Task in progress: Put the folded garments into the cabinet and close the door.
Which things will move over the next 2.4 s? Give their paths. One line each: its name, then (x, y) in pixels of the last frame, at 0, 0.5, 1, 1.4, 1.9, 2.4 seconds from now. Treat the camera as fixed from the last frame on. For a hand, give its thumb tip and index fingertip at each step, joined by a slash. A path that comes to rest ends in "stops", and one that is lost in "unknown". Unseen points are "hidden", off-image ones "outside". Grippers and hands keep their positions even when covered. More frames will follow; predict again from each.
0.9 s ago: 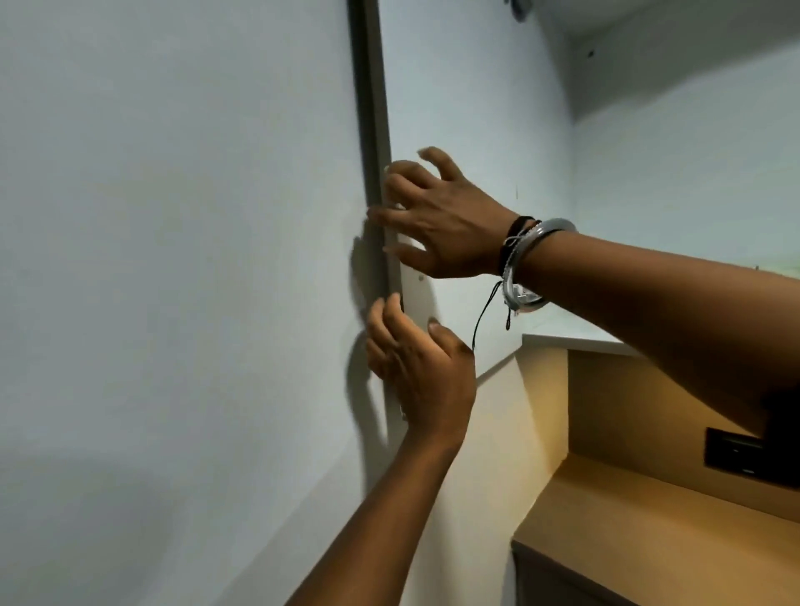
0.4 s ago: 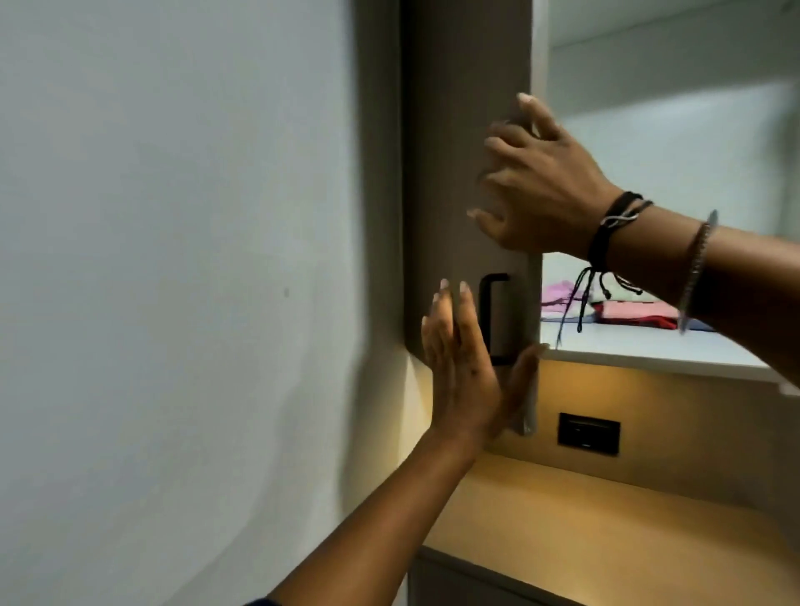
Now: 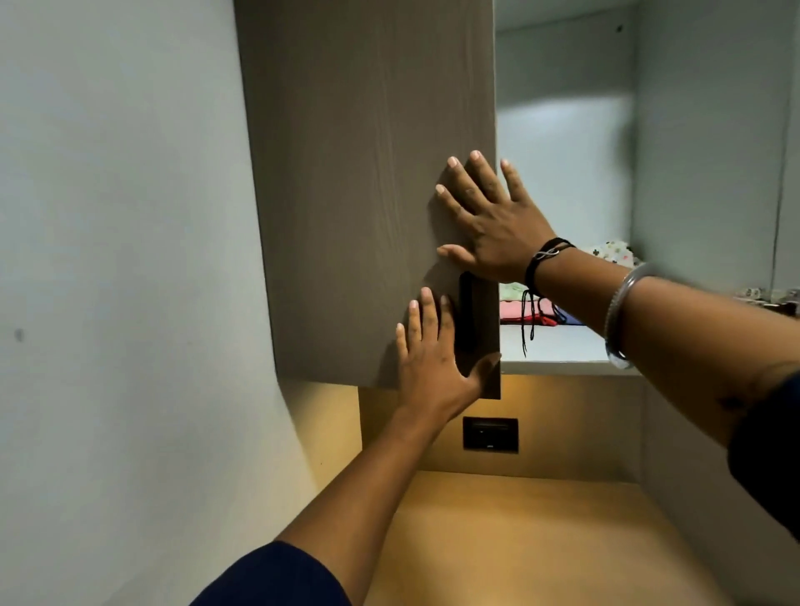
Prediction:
brown wooden cabinet door: (790, 200) (790, 200) (790, 200) outside (774, 187) (646, 230)
left hand: (496, 353)/(443, 296) (460, 354)/(447, 302) outside unknown
right hand: (444, 245)/(445, 186) (463, 269)/(469, 241) unknown

